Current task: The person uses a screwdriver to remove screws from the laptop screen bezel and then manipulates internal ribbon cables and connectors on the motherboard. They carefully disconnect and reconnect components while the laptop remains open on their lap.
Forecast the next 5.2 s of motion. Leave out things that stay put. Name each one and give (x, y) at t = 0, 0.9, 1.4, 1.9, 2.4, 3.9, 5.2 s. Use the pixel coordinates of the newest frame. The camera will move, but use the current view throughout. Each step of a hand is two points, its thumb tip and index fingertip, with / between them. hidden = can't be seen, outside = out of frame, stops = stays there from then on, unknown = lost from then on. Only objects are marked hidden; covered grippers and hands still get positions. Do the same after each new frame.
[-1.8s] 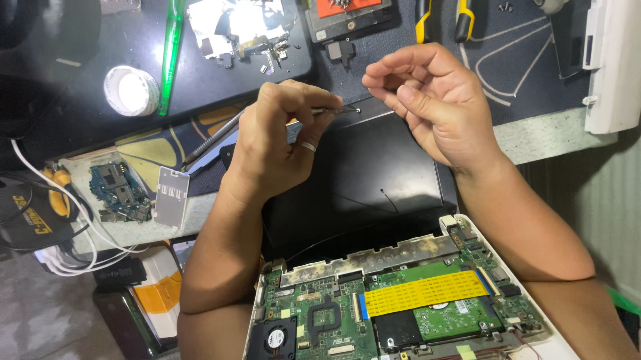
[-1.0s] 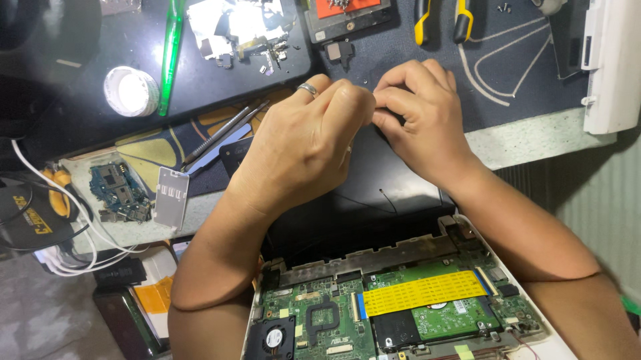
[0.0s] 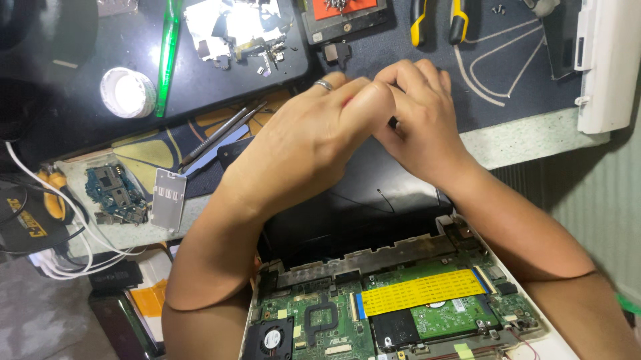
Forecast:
small grey precision screwdriver: hidden hidden hidden hidden hidden (176, 167) (270, 292)
open laptop with exposed motherboard: (360, 248) (360, 248) (360, 248) (360, 248) (360, 248) (360, 248) (371, 219)
left hand: (369, 120)/(362, 112) (372, 126)/(376, 114) (368, 103)/(352, 90) (350, 95)/(343, 86) (374, 108)/(367, 96) (197, 164)/(171, 165) (258, 291)/(231, 286)
right hand: (367, 119)/(369, 101) (376, 111)/(375, 98) (380, 110)/(374, 99) (373, 108)/(374, 104) (375, 107)/(373, 95) (351, 97)/(353, 94) (427, 60)/(437, 78)

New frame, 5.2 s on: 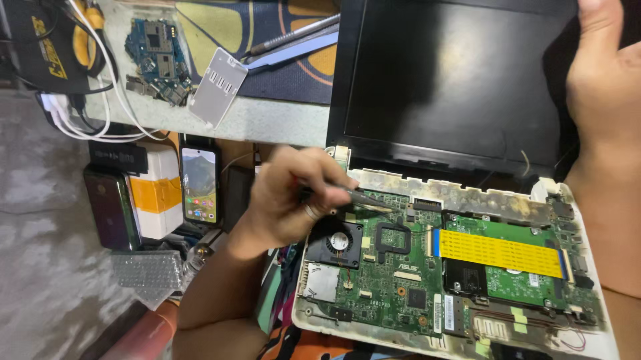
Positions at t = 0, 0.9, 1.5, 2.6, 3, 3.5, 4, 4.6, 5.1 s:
small grey precision screwdriver: (353, 198) (352, 195) (403, 132) (409, 120) (407, 75) (484, 105) (483, 108) (474, 104) (330, 132)
tiny metal screw: hidden hidden hidden hidden hidden (504, 101) (499, 99) (495, 98) (357, 110)
left hand: (340, 193)/(314, 176) (346, 183)/(324, 178) (399, 123)/(381, 120) (405, 111)/(384, 105) (397, 91)/(361, 79) (476, 127)/(447, 120) (480, 127)/(457, 120) (469, 123)/(445, 113) (333, 146)/(310, 150)
right hand: (601, 26)/(587, 56) (596, 12)/(604, 14) outside/(555, 7) outside (602, 58)/(630, 39) (510, 103)/(534, 43) (502, 103)/(523, 49) (499, 104)/(516, 53) (444, 155)/(417, 128)

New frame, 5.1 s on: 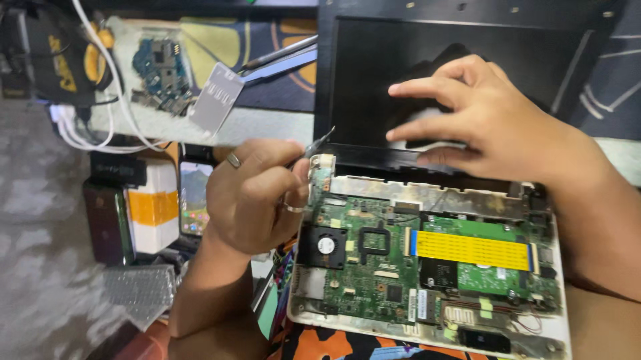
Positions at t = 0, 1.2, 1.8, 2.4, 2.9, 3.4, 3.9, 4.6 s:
small grey precision screwdriver: (309, 150) (296, 161) (298, 162) (301, 162) (304, 163) (306, 162) stops
tiny metal screw: (334, 128) (307, 151) hidden hidden hidden hidden hidden hidden
left hand: (314, 162)/(290, 169) (299, 174)/(292, 171) (306, 182)/(298, 167) (306, 178)/(302, 167) (309, 186)/(315, 166) (306, 189)/(311, 173) (308, 185)/(315, 171) (294, 169)/(302, 162)
right hand: (425, 161)/(397, 137) (410, 176)/(376, 147) stops

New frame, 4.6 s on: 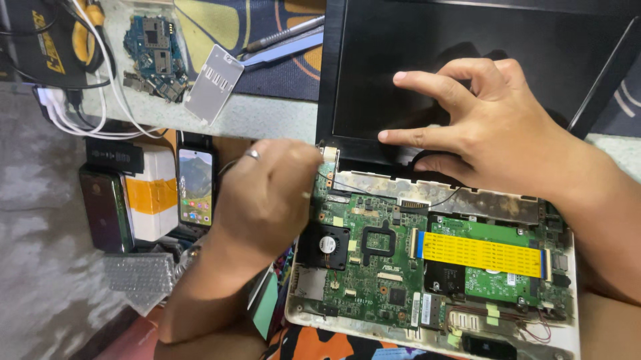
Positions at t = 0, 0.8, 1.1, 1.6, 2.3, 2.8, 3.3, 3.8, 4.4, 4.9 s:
small grey precision screwdriver: (320, 148) (322, 148) (330, 148) (334, 152) (320, 144) (498, 125) (505, 127) (509, 129) (513, 132) (556, 135)
tiny metal screw: hidden hidden hidden hidden hidden (499, 116) (502, 116) (504, 115) (506, 117) (613, 111)
left hand: (305, 159)/(314, 152) (313, 166)/(325, 156) (325, 166)/(339, 156) (333, 168)/(334, 164) (311, 163)/(306, 149) (478, 141)/(487, 125) (484, 149)/(507, 129) (486, 148)/(500, 134) (502, 153)/(497, 144) (523, 160)/(544, 148)
right hand: (423, 168)/(389, 141) (429, 167)/(392, 140) (502, 131)/(490, 92) outside outside (510, 115)/(503, 110) (517, 113)/(507, 111) (515, 113)/(507, 109) (521, 113)/(513, 108) (567, 115)/(566, 83)

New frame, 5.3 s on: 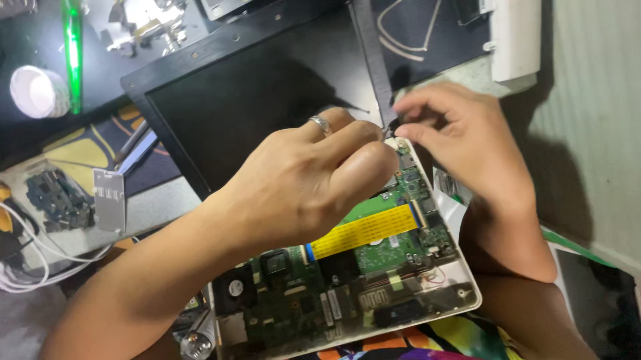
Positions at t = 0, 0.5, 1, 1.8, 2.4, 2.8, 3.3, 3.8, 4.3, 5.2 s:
small grey precision screwdriver: (386, 133) hidden hidden (417, 130) (403, 130) (415, 129) (414, 126) hidden hidden hidden
left hand: (373, 179)/(372, 164) (395, 167)/(409, 148) (394, 166)/(414, 139) (385, 149)/(400, 141) (411, 139)/(395, 143) (381, 160)/(398, 145) (400, 154)/(409, 144) (394, 158)/(407, 146) (395, 163)/(409, 146) (408, 163)/(411, 153)
right hand: (404, 129)/(402, 105) (420, 147)/(409, 115) (416, 142)/(403, 121) (409, 138)/(400, 124) (410, 132)/(412, 126) (407, 131)/(413, 120) (406, 127)/(414, 118) (413, 132)/(412, 119) (412, 134)/(409, 120) (408, 134)/(405, 125)

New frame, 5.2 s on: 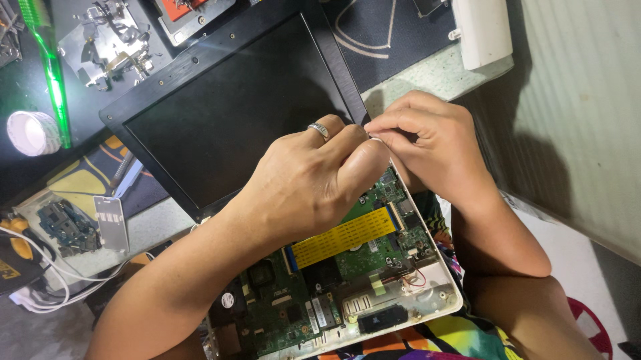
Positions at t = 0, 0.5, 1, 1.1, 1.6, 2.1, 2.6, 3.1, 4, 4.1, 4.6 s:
left hand: (367, 166)/(365, 157) (367, 166)/(364, 155) (365, 164)/(372, 143) (367, 158)/(372, 134) (374, 178)/(374, 161) (376, 169)/(381, 136) (388, 178)/(385, 158) (384, 160)/(379, 148) (380, 143)/(375, 130) (392, 160)/(391, 149) (385, 159)/(384, 155)
right hand: (378, 132)/(373, 123) (379, 136)/(373, 126) (385, 140)/(376, 123) (383, 141)/(377, 121) (388, 145)/(378, 121) (398, 141)/(381, 110) (387, 143)/(381, 117) (395, 152)/(377, 123) (384, 140)/(380, 119) (388, 143)/(377, 121) (384, 142)/(374, 121)

